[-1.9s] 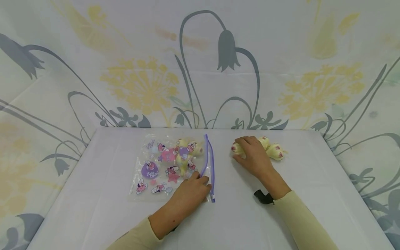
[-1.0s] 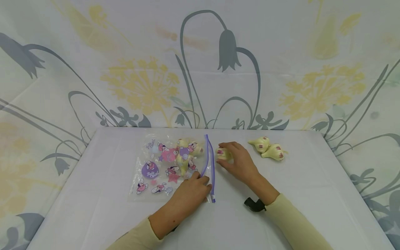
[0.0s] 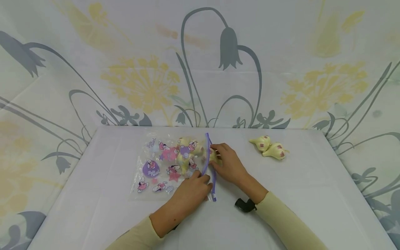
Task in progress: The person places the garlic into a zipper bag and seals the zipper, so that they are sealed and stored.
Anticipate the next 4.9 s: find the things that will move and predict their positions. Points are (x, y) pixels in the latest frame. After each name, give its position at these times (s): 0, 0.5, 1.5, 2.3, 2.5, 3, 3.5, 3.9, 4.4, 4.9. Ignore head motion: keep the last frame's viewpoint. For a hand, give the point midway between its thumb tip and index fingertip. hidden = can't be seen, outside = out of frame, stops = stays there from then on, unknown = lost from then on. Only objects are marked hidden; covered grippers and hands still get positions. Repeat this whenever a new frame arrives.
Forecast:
cream garlic bulb with purple marks: (211, 156) (202, 155) stops
right hand: (212, 154) (210, 155) (207, 157) (219, 157) (226, 157) (245, 156) (263, 152) (275, 148) (279, 151) (280, 151)

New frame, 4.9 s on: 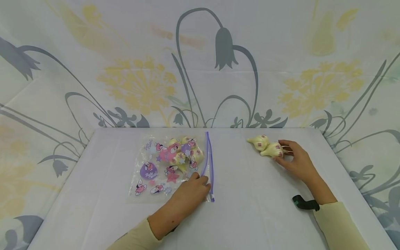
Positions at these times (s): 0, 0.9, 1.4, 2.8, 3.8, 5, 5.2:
cream garlic bulb with purple marks: (274, 149) (270, 148) (258, 150) (228, 153) (212, 155) (196, 154) (194, 155)
right hand: (278, 150) (272, 149) (261, 151) (229, 153) (214, 154) (202, 156) (201, 157)

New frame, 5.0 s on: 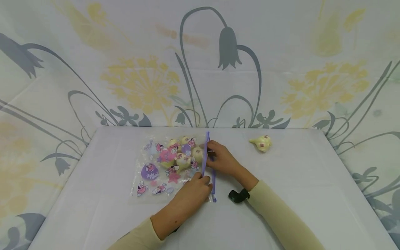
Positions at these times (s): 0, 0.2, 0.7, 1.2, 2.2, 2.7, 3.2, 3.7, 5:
cream garlic bulb with purple marks: (263, 143) (263, 143) (263, 143) (263, 143) (263, 143) (264, 142) (263, 143) (264, 142) (252, 146)
right hand: (204, 156) (203, 157) (200, 154) (211, 156) (243, 147) (261, 140) (263, 142) (265, 141) (253, 143)

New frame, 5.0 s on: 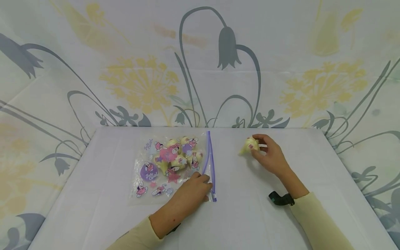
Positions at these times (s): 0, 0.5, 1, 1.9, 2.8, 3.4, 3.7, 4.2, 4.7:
cream garlic bulb with purple marks: (251, 145) (241, 149) (230, 150) (213, 153) (202, 151) (198, 150) (196, 148) (203, 150) (204, 149)
right hand: (252, 142) (243, 147) (234, 148) (216, 152) (209, 151) (205, 154) (204, 155) (210, 151) (220, 157)

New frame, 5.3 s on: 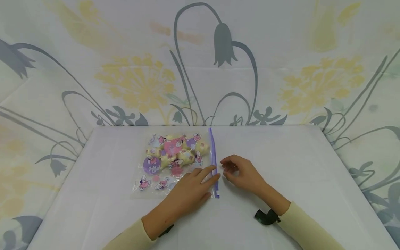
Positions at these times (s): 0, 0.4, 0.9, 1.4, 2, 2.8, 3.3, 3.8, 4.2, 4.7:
left hand: (217, 185) (210, 195) (212, 200) (212, 200) (213, 196) (221, 194) stops
right hand: (224, 168) (224, 176) (223, 185) (219, 193) (219, 191) (218, 187) (217, 190) (219, 192) (218, 187) (219, 171)

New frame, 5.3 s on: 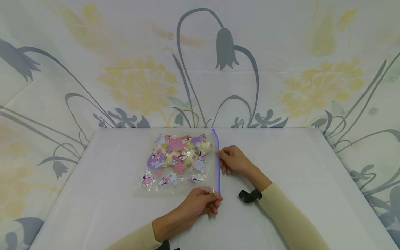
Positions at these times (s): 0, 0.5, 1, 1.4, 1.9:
left hand: (223, 196) (225, 197) (225, 198) (229, 196) (229, 205)
right hand: (220, 157) (220, 142) (221, 134) (223, 133) (225, 136)

